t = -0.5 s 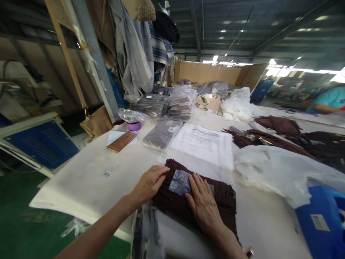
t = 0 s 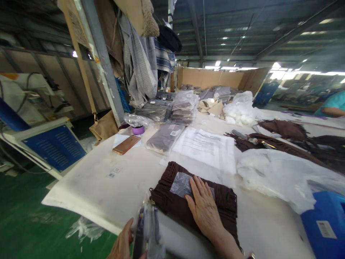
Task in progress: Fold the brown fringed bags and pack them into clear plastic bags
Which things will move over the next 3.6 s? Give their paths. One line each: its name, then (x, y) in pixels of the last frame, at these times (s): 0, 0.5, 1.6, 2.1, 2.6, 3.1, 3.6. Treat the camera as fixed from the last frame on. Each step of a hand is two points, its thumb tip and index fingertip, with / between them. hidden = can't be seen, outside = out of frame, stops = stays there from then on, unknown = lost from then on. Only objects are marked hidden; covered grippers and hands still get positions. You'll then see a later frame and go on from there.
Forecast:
brown fringed bag: (190, 201) (194, 199) (190, 188) stops
plastic-wrapped strap: (153, 226) (162, 220) hidden (186, 189) stops
large clear plastic packing bag: (205, 150) (205, 150) (205, 150) (205, 150) (205, 150) (205, 150) (201, 143)
right hand: (187, 195)/(190, 179) (191, 194)/(195, 176) (264, 229)/(267, 211) outside (220, 173)/(218, 174) (206, 174)/(201, 168) (204, 166)/(206, 172)

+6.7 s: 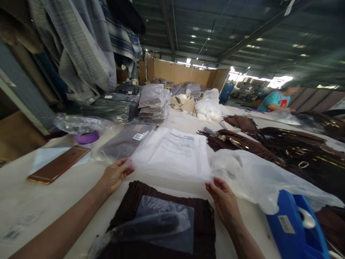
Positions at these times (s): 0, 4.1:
brown fringed bag: (162, 224) (180, 228)
large clear plastic packing bag: (171, 155) (177, 221)
left hand: (133, 163)/(130, 160) (107, 234)/(111, 216)
right hand: (210, 182)/(214, 179) (214, 258)/(217, 233)

